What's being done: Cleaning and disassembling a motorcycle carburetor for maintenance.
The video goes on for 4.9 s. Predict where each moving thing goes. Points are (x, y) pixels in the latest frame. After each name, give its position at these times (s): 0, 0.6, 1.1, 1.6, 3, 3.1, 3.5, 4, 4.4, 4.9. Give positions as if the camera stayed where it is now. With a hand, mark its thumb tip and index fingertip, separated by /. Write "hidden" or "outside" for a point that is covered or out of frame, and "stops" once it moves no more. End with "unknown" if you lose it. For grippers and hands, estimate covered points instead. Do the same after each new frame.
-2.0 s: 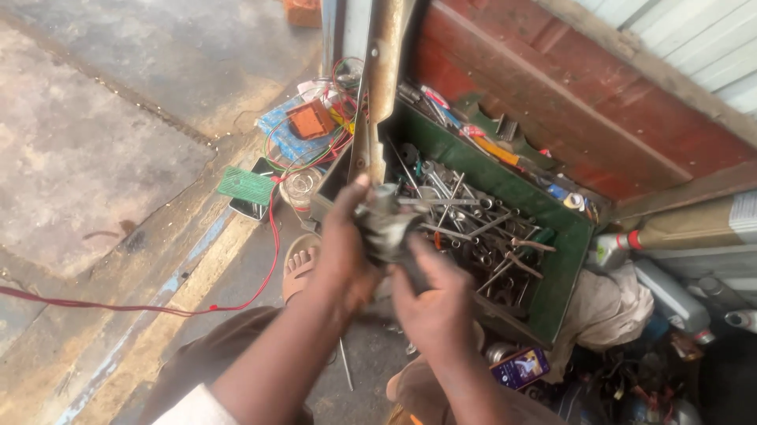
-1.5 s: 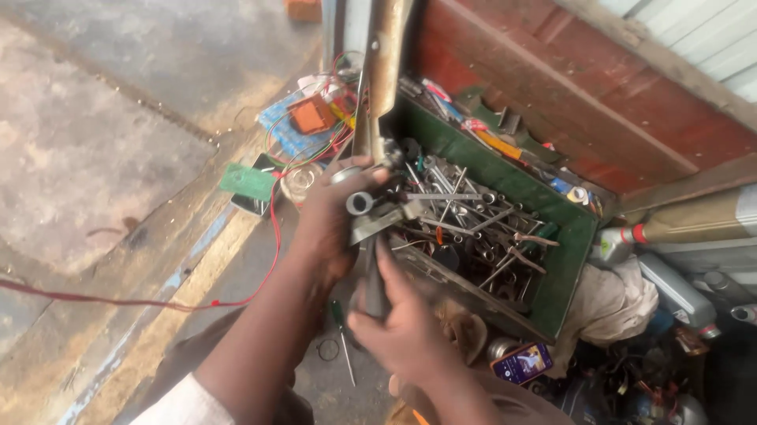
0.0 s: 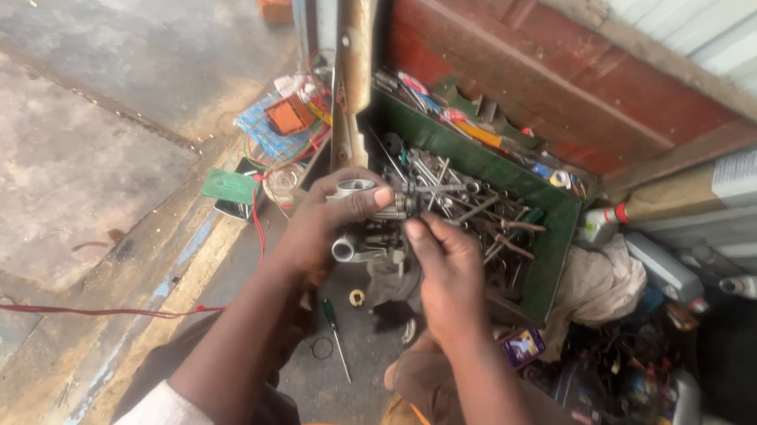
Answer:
silver metal carburetor body: (369, 222) (391, 250) (384, 247) (386, 266) (371, 220) (368, 220) (376, 225) (381, 223) (385, 225) (378, 220)
dark gray cloth rag: (396, 274) (425, 244) (407, 245) (418, 245) (397, 238) (392, 238) (403, 239) (410, 235) (407, 241) (398, 239)
left hand: (380, 193)/(382, 190) (405, 218)/(404, 221) (384, 189)/(408, 214) (381, 181)/(413, 222) (355, 192)/(354, 198) (350, 193)/(348, 200) (361, 203)/(369, 206) (361, 195)/(368, 199) stops
right hand: (418, 225)/(401, 223) (438, 205)/(427, 211) (414, 227)/(409, 214) (411, 244)/(411, 231) (381, 246)/(394, 221) (374, 242)/(389, 225) (397, 242)/(408, 233) (397, 234)/(406, 219) (392, 238)/(405, 220) (388, 239)/(402, 232)

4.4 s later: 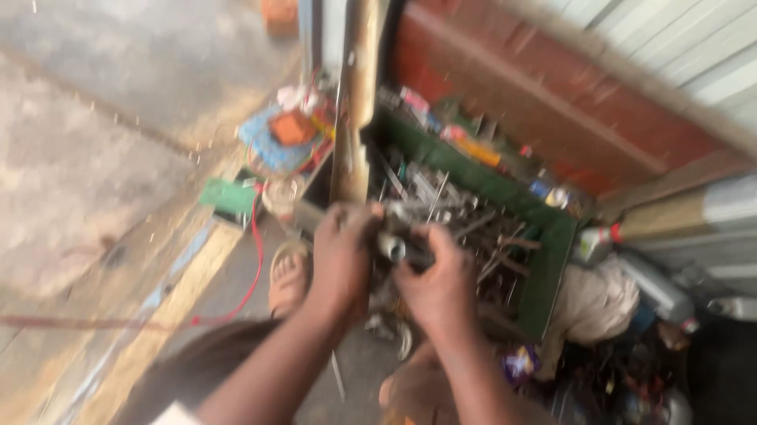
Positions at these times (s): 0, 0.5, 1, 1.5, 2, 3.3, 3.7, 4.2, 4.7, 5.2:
silver metal carburetor body: (395, 238) (388, 234) (391, 225) (392, 226) (371, 222) (390, 248) (381, 240) (318, 203) (367, 246) (371, 245)
dark gray cloth rag: (416, 255) (407, 253) (409, 250) (420, 240) (416, 253) (431, 252) (410, 276) (433, 257) (405, 247) (398, 244)
left hand: (371, 206)/(372, 212) (371, 207)/(373, 214) (376, 197)/(377, 206) (374, 201)/(378, 205) (353, 188)/(360, 191) (373, 210)/(385, 213) (375, 206)/(392, 201) (297, 170)/(328, 159) (359, 203)/(374, 203) (360, 203)/(370, 206)
right hand: (401, 252)/(414, 235) (397, 253)/(412, 246) (407, 245)/(415, 235) (407, 245)/(417, 232) (449, 236)/(445, 213) (413, 245)/(425, 203) (445, 234)/(442, 232) (472, 228)/(462, 233) (400, 250)/(402, 228) (403, 243)/(404, 231)

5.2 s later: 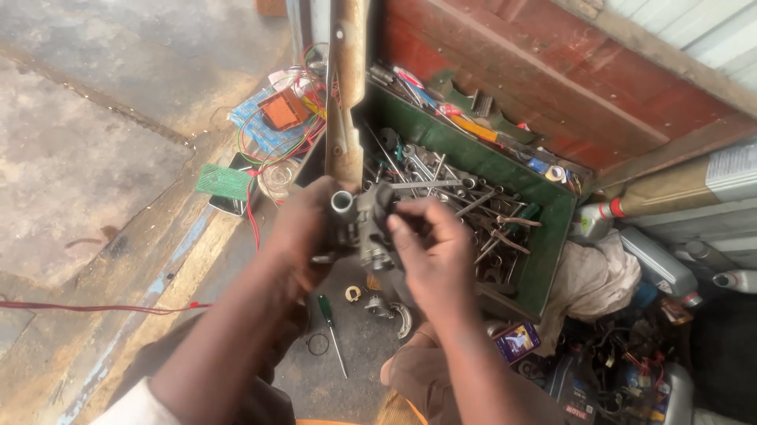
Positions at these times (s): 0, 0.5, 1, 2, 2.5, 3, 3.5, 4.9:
silver metal carburetor body: (360, 227) (386, 248) (358, 223) (365, 212) (358, 212) (360, 215) stops
dark gray cloth rag: (387, 224) (415, 241) (409, 241) (372, 277) (381, 229) (346, 274) (386, 233) (347, 282)
left hand: (346, 184)/(357, 187) (390, 228)/(398, 206) (343, 183)/(368, 169) (309, 138)/(375, 183) (376, 184)/(372, 169) (384, 193)/(373, 164) (375, 183)/(371, 164) (379, 183)/(373, 156)
right hand: (391, 223)/(393, 211) (417, 205)/(403, 201) (428, 205)/(416, 202) (405, 224)/(397, 215) (387, 230)/(382, 225) (396, 228)/(400, 212) (398, 231)/(401, 218) (375, 243)/(390, 213)

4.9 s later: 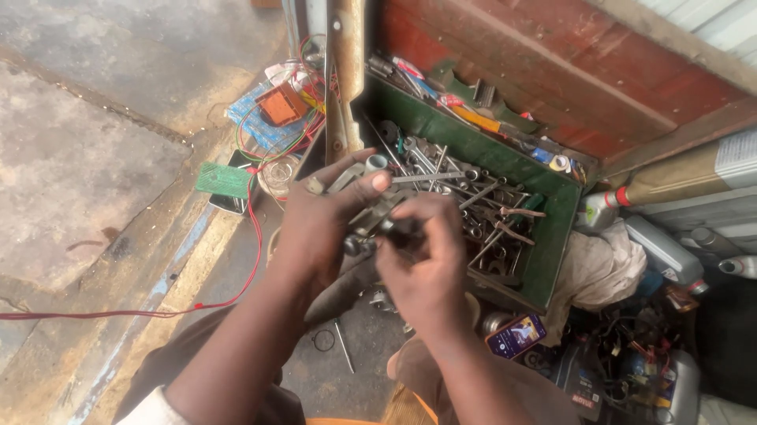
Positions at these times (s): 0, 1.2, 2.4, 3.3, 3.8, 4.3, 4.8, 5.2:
silver metal carburetor body: (369, 213) (353, 205) (343, 189) (359, 202) (352, 202) (352, 204) (360, 195) (346, 176)
dark gray cloth rag: (352, 283) (383, 208) (374, 231) (368, 256) (369, 237) (355, 279) (371, 261) (387, 242)
left hand: (383, 182)/(377, 154) (351, 155)/(367, 162) (328, 145)/(340, 138) (359, 165)/(358, 144) (348, 158)/(357, 158) (354, 161)/(359, 151) (357, 163)/(364, 144) (316, 141)/(346, 150)
right hand: (381, 243)/(396, 213) (385, 235)/(380, 236) (369, 244)/(366, 230) (382, 224)/(384, 207) (360, 240)/(371, 212) (391, 219)/(386, 216) (391, 223)/(389, 219) (448, 192)/(448, 182)

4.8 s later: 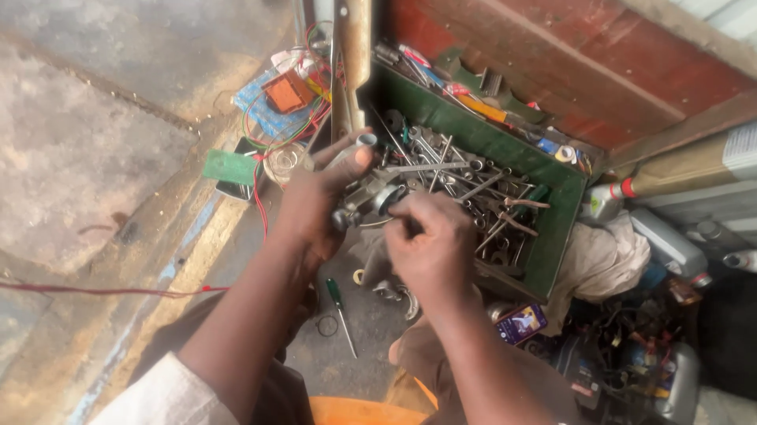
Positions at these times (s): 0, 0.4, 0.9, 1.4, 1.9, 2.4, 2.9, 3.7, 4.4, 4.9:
silver metal carburetor body: (365, 191) (352, 171) (369, 195) (355, 203) (368, 201) (374, 208) (381, 213) (374, 202) (379, 203) (379, 218)
dark gray cloth rag: (376, 257) (393, 239) (405, 200) (391, 240) (406, 235) (392, 276) (385, 255) (393, 219) (412, 254) (387, 272)
left hand: (363, 158)/(370, 140) (322, 136)/(352, 146) (373, 166)/(382, 160) (328, 152)/(350, 161) (347, 148)/(365, 157) (382, 162)/(380, 160) (389, 178)/(380, 168) (358, 189)/(364, 181) (371, 166)/(370, 157) (391, 202)/(380, 164)
right hand: (396, 219)/(395, 215) (455, 188)/(455, 178) (394, 213)/(395, 182) (430, 199)/(427, 180) (442, 211)/(433, 207) (389, 226)/(386, 213) (399, 222)/(394, 206) (416, 201)/(399, 194) (427, 213)/(427, 202) (403, 229)/(414, 221)

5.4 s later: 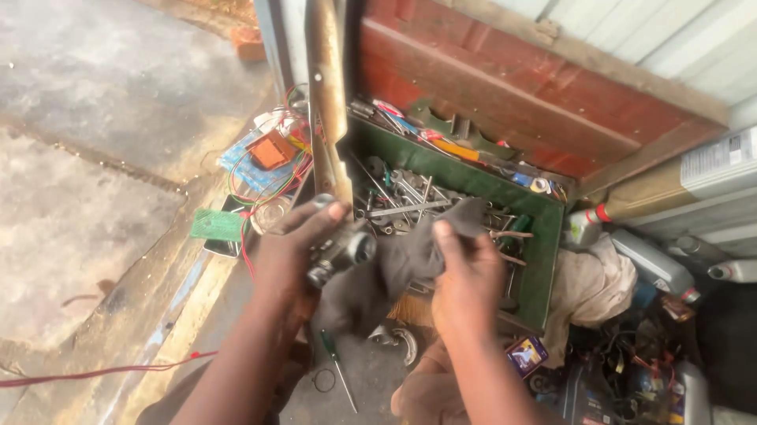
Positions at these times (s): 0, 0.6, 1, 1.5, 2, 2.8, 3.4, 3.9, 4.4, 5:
silver metal carburetor body: (339, 248) (348, 263) (357, 257) (356, 254) (340, 260) (340, 241) (329, 235) (338, 241) (343, 242) (360, 232)
dark gray cloth rag: (388, 269) (350, 296) (368, 297) (381, 254) (366, 271) (337, 314) (374, 298) (368, 308) (360, 314) (396, 265)
left hand: (337, 212)/(338, 204) (361, 233)/(362, 209) (367, 237)/(359, 218) (362, 226)/(354, 209) (360, 228)/(354, 218) (344, 211)/(343, 202) (311, 196)/(321, 197) (334, 201)/(346, 200) (353, 212)/(343, 209) (355, 212)/(367, 205)
right hand: (423, 240)/(428, 230) (380, 267)/(384, 257) (397, 252)/(380, 243) (380, 256)/(379, 245) (364, 278)/(368, 259) (384, 257)/(371, 251) (377, 273)/(359, 248) (378, 260)/(379, 242) (356, 275)/(347, 273) (390, 242)/(395, 240)

